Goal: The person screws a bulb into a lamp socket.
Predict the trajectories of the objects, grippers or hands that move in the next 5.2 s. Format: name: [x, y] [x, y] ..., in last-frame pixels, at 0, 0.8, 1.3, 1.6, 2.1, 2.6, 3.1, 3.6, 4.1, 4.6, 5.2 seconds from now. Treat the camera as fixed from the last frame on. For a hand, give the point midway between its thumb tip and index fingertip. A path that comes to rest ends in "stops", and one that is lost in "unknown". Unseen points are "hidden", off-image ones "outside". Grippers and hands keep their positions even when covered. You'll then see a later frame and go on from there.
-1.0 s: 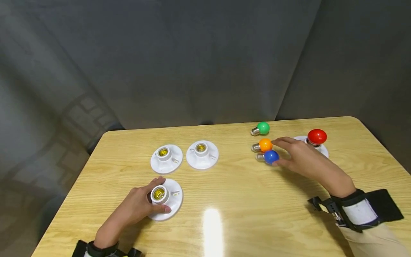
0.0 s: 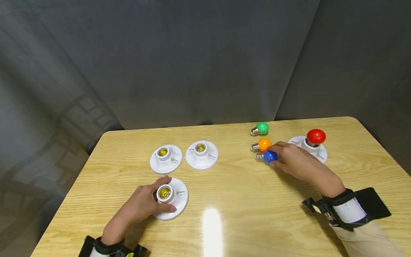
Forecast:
white lamp socket: [169, 197] [175, 196] [178, 196] [179, 196] [181, 196] [184, 197] [190, 198] [194, 199] [200, 200] [207, 199] [213, 199]
left hand: [175, 195] [180, 194] [184, 194] [185, 193] [187, 194] [190, 195] [196, 197] [200, 199] [206, 200] [213, 199] [219, 199]

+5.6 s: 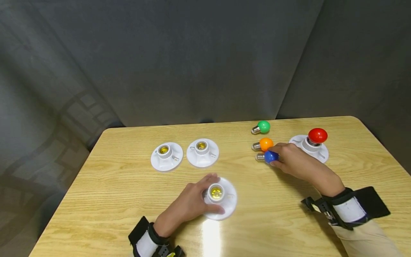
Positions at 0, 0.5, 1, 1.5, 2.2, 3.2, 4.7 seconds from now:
left hand: [224, 197] [226, 196] [228, 195] [231, 194] stops

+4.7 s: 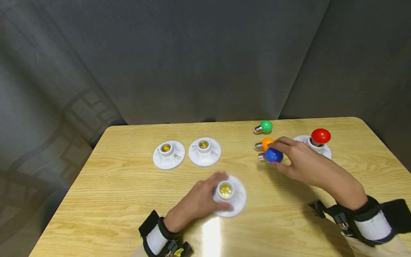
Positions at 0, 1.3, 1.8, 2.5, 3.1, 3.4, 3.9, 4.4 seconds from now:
blue light bulb: [272, 156] [267, 160] [264, 163] [261, 167] [259, 168] [258, 169] [256, 171] [254, 172]
right hand: [274, 159] [268, 163] [264, 166] [261, 170] [259, 172] [258, 174] [256, 176] [254, 177]

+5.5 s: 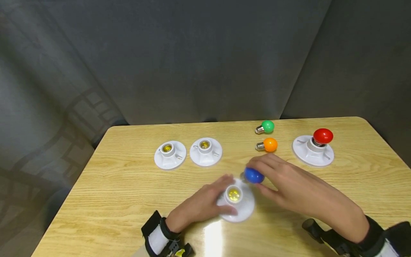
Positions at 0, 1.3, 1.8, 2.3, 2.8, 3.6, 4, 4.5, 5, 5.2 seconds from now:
blue light bulb: [253, 175] [248, 181] [246, 183] [242, 185] [240, 187] [238, 189] [237, 191] stops
right hand: [253, 182] [249, 188] [248, 189] [244, 191] [240, 190] [237, 193] [236, 195] [235, 195] stops

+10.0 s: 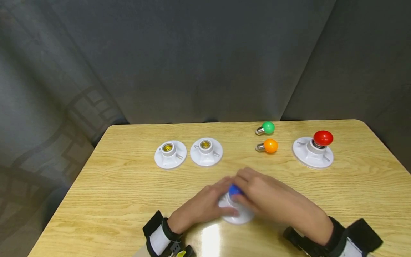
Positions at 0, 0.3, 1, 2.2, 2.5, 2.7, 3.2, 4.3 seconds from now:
white lamp socket: [236, 202] [236, 202] [236, 202] [236, 202] [236, 202] [236, 202] [238, 199] [261, 188]
blue light bulb: [236, 191] [235, 193] [236, 195] [235, 193] [236, 194] [236, 193] [240, 191] [265, 178]
right hand: [236, 194] [236, 195] [241, 197] [235, 196] [235, 196] [236, 196] [240, 196] [266, 183]

